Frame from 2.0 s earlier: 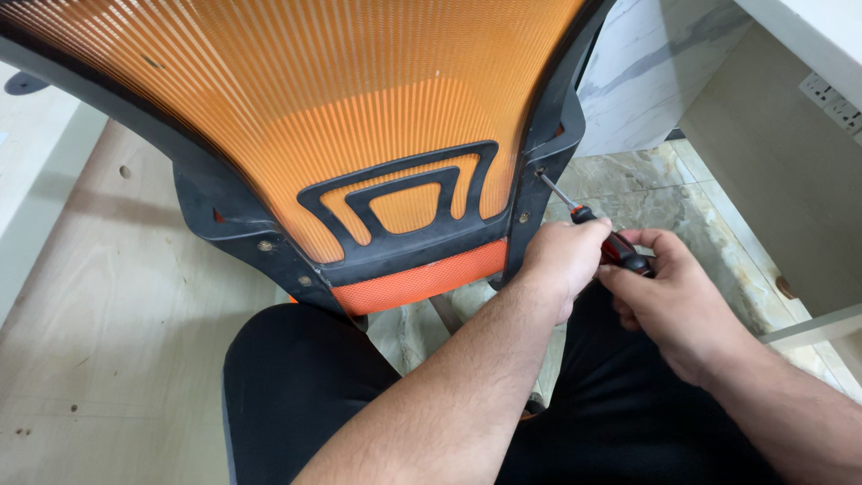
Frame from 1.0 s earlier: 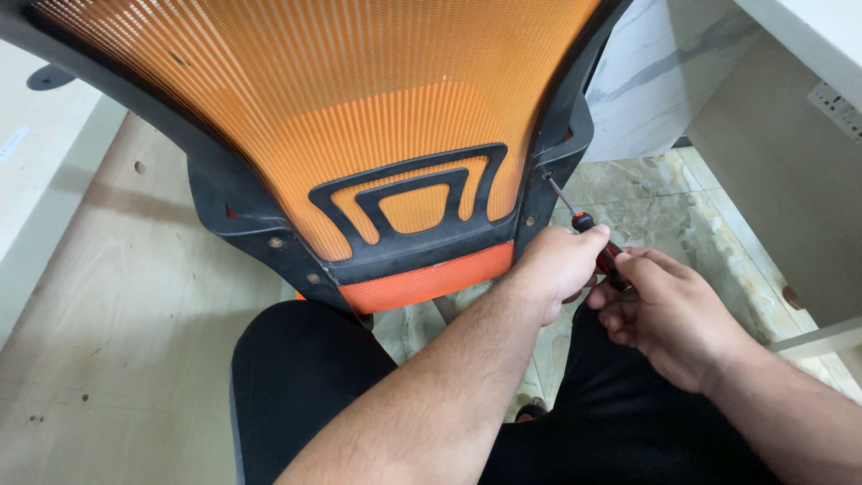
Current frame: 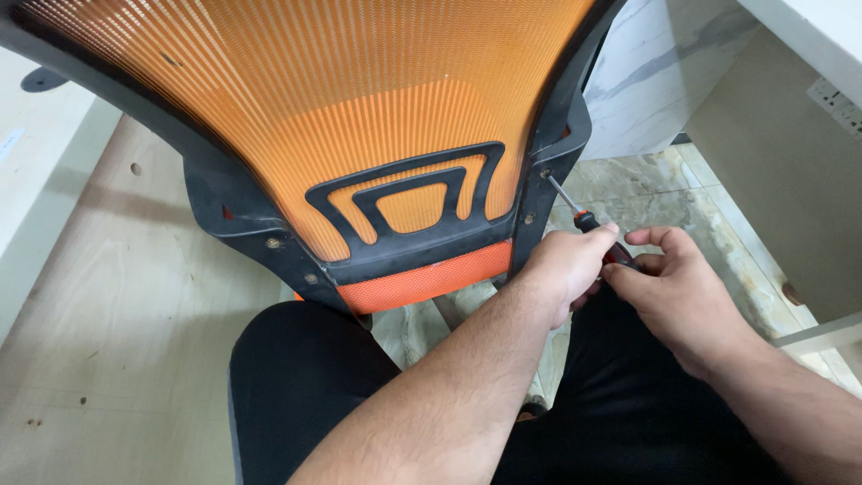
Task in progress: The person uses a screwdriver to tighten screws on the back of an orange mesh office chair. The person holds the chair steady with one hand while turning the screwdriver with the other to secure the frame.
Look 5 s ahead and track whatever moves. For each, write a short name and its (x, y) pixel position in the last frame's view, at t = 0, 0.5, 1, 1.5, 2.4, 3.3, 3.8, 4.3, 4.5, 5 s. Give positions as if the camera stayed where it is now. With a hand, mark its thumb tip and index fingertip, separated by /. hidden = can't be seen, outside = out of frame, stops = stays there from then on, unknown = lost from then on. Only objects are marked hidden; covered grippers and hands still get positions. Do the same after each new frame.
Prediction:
red and black screwdriver: (594, 230) (593, 229) (592, 228) (591, 230) (590, 229) (575, 257) (576, 257) (590, 235) (594, 234) (591, 241)
left hand: (612, 230)/(611, 267) (613, 230)/(614, 255) (610, 226)/(616, 248) (604, 232)/(614, 258) (611, 226)/(614, 256) (587, 259)/(567, 267) (581, 259)/(564, 267) (590, 237)/(595, 252) (603, 237)/(605, 252) (589, 232)/(597, 250)
right hand: (612, 268)/(629, 245) (607, 271)/(627, 248) (619, 246)/(608, 242) (602, 263)/(613, 233) (607, 269)/(618, 254) (593, 280)/(580, 278) (588, 275)/(575, 274) (602, 261)/(603, 243) (610, 242)/(594, 244) (606, 249)/(599, 254)

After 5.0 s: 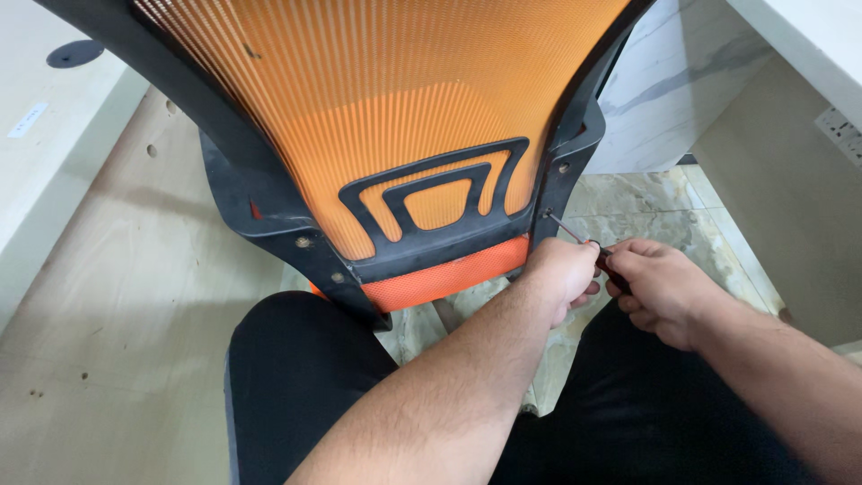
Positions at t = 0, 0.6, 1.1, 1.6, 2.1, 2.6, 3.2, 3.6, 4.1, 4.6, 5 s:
orange mesh office chair: (414, 144) (414, 144) (414, 144) (421, 143) (416, 139) (406, 142) (395, 149) stops
left hand: (595, 243)/(602, 261) (594, 241)/(605, 265) (602, 244)/(608, 263) (580, 240)/(550, 224) (523, 260)/(525, 212) (520, 267)/(515, 220) (504, 267)/(508, 223) (505, 265)/(510, 228) (539, 255)/(510, 217) (499, 276)/(509, 212) (496, 273)/(511, 212)
right hand: (611, 261)/(603, 265) (612, 245)/(596, 261) (620, 259)/(617, 249) (623, 251)/(602, 254) (617, 270)/(620, 268) (588, 263)/(597, 274) (613, 258)/(602, 271) (602, 260)/(604, 250) (610, 276)/(618, 266) (607, 278)/(615, 272) (607, 259)/(594, 277)

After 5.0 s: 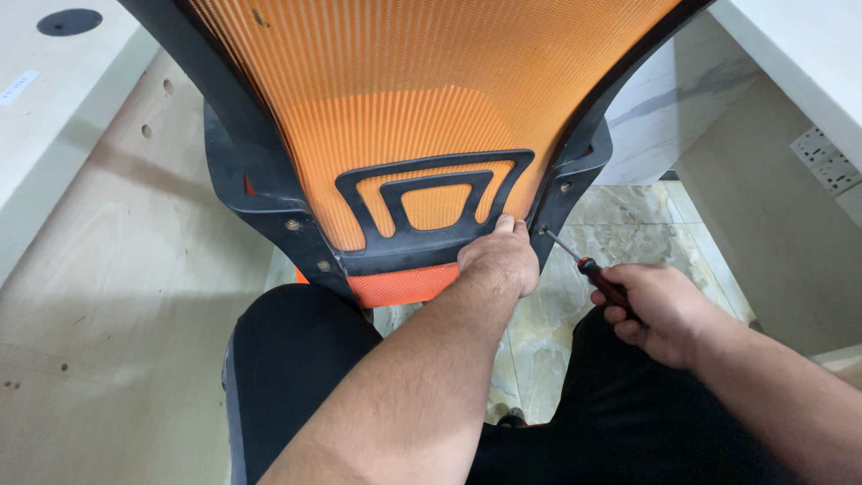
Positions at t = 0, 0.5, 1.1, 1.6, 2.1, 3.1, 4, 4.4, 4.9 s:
left hand: (501, 275)/(517, 215) (499, 282)/(514, 215) (493, 289)/(514, 222) (496, 294)/(514, 222) (502, 284)/(515, 217) (499, 281)/(517, 217) (498, 274)/(515, 214) stops
right hand: (610, 266)/(595, 284) (602, 266)/(588, 279) (605, 266)/(589, 279) (605, 271)/(605, 265) (610, 282)/(618, 282) (604, 271)/(591, 285) (602, 298)/(608, 296) (602, 262)/(588, 278) (602, 274)/(608, 275)

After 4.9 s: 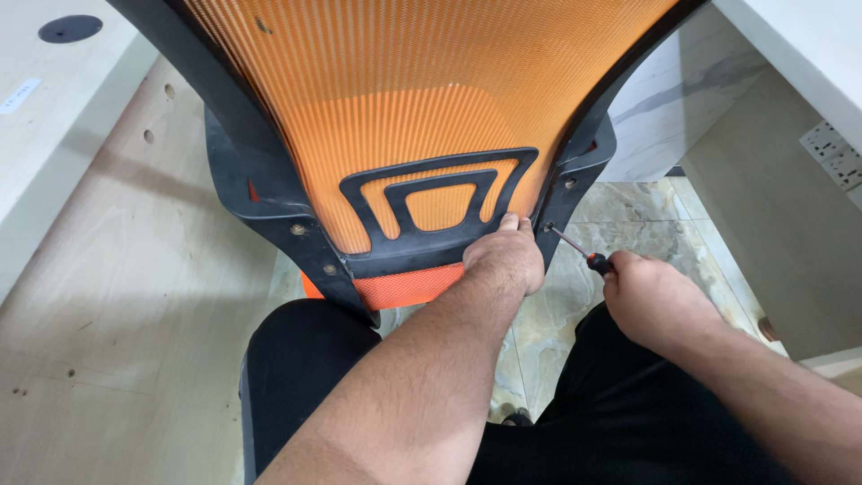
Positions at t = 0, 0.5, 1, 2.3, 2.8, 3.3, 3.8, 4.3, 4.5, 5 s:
right hand: (609, 275)/(615, 276) (620, 281)/(634, 285) (607, 295)/(623, 290) (612, 292)/(628, 288) (606, 290)/(620, 299) (605, 275)/(596, 298) (606, 273)/(595, 298) (617, 272)/(624, 280) (611, 270)/(602, 292) (620, 286)/(621, 297)

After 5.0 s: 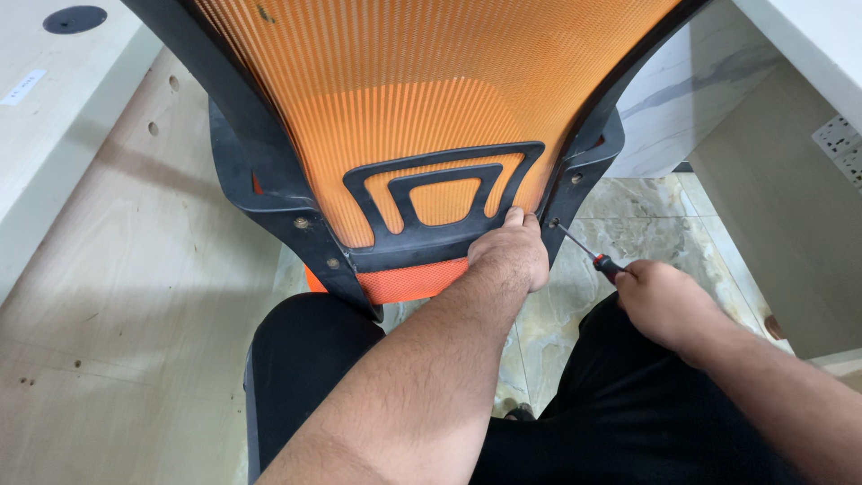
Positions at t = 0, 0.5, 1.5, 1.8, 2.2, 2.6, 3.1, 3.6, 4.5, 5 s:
right hand: (626, 282)/(627, 293) (623, 269)/(631, 279) (615, 300)/(635, 285) (613, 275)/(618, 297) (616, 290)/(635, 281) (612, 275)/(604, 301) (608, 270)/(603, 299) (619, 273)/(631, 282) (610, 288)/(626, 294) (607, 268)/(599, 295)

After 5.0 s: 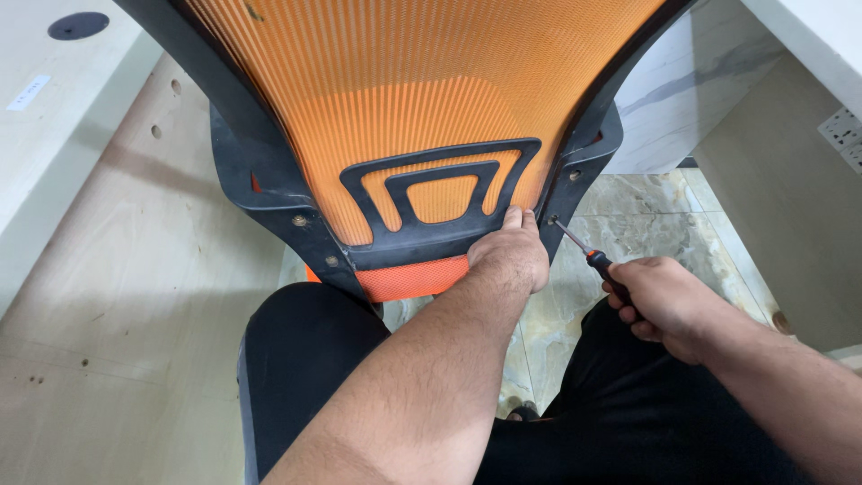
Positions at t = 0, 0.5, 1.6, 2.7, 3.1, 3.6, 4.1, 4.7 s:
left hand: (508, 280)/(524, 209) (506, 282)/(523, 211) (512, 285)/(523, 216) (609, 257)/(601, 285) (616, 262)/(614, 283) (614, 268)/(609, 290) (622, 262)/(622, 291) (616, 260)/(623, 288)
right hand: (608, 263)/(601, 290) (617, 278)/(619, 298) (617, 280)/(632, 289) (614, 318)/(629, 279) (608, 306)/(618, 297) (609, 307)/(632, 281) (612, 310)/(638, 282) (621, 293)/(623, 295)

